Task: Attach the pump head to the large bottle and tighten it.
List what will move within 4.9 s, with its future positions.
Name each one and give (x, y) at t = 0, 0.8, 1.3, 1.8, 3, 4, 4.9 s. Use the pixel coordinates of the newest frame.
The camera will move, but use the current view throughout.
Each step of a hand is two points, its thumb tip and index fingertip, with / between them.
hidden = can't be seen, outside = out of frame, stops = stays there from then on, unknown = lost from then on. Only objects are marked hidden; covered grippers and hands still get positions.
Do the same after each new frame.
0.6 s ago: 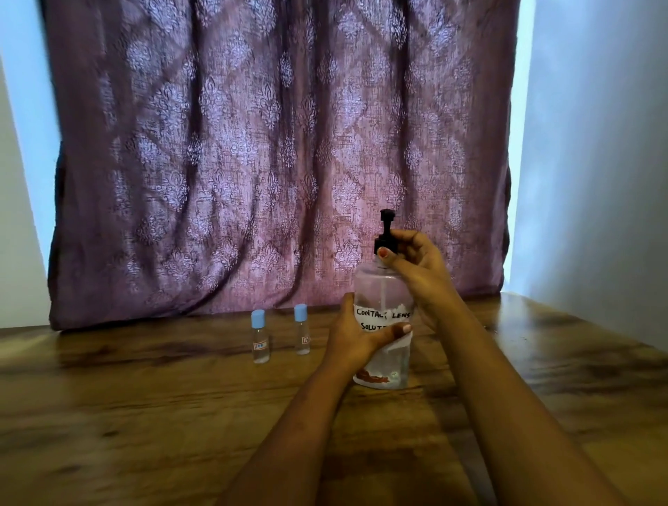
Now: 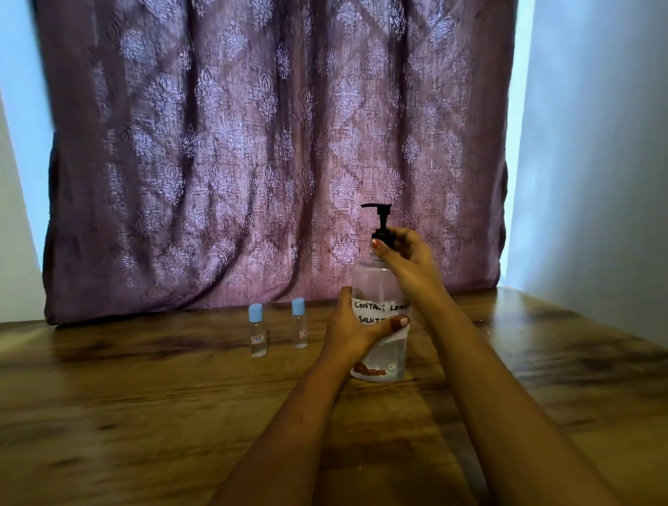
left hand: (410, 319)/(373, 291) (410, 318)/(370, 292) (409, 318)/(372, 293) (409, 318)/(371, 293) (409, 320)/(372, 292) (409, 328)/(369, 296) (334, 317)/(299, 264)

